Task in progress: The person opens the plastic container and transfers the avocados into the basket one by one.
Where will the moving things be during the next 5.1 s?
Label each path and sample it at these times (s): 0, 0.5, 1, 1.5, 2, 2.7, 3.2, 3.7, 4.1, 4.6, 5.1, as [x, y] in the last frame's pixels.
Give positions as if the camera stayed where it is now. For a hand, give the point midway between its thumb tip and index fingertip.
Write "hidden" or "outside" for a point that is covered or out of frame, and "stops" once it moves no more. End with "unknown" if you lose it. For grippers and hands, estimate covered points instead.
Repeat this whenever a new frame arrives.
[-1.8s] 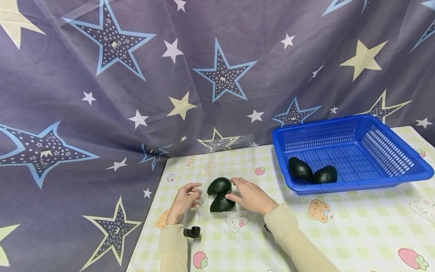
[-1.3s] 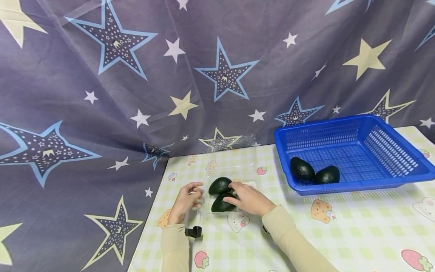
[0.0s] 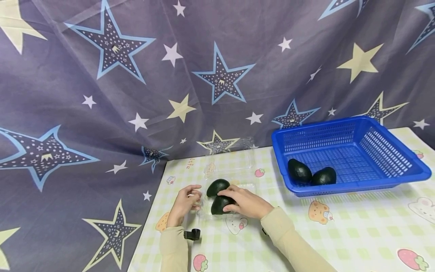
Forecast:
dark green avocado: [223, 206] [227, 200] [235, 192] [247, 184] [259, 176] [274, 168] [282, 165] [289, 164] [297, 164] [303, 167] [308, 173]
right hand: [215, 200] [220, 195] [227, 188] [239, 181] [250, 172] [266, 165] [275, 161] [282, 160] [290, 160] [298, 162] [299, 166]

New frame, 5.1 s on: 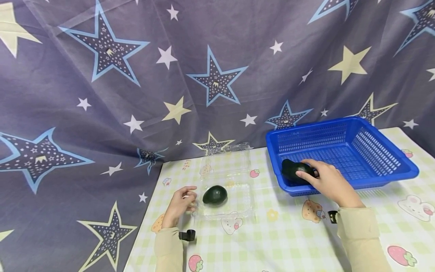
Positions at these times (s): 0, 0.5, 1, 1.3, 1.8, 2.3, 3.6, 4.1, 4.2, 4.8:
right hand: [292, 166] [292, 173] [292, 176] [287, 174] [271, 170] [250, 174] [215, 185] [209, 189] [208, 190] [207, 197]

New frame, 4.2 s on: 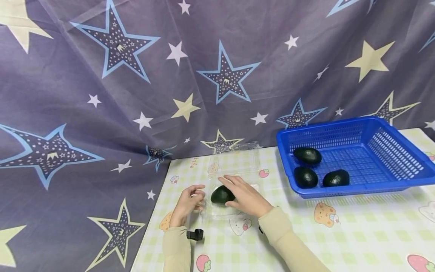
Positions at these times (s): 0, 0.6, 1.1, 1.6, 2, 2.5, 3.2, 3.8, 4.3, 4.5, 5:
dark green avocado: [223, 195] [223, 196] [223, 198] [224, 192] [231, 187] [240, 180] [256, 172] [266, 167] [277, 163] [281, 162] [289, 160]
right hand: [216, 190] [215, 196] [216, 197] [218, 192] [225, 186] [234, 179] [249, 170] [259, 166] [270, 163] [274, 161] [282, 159]

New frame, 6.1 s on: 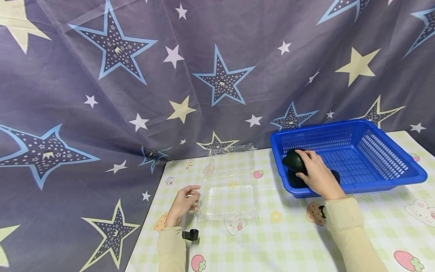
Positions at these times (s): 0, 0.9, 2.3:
right hand: [289, 161] [292, 158] [301, 162]

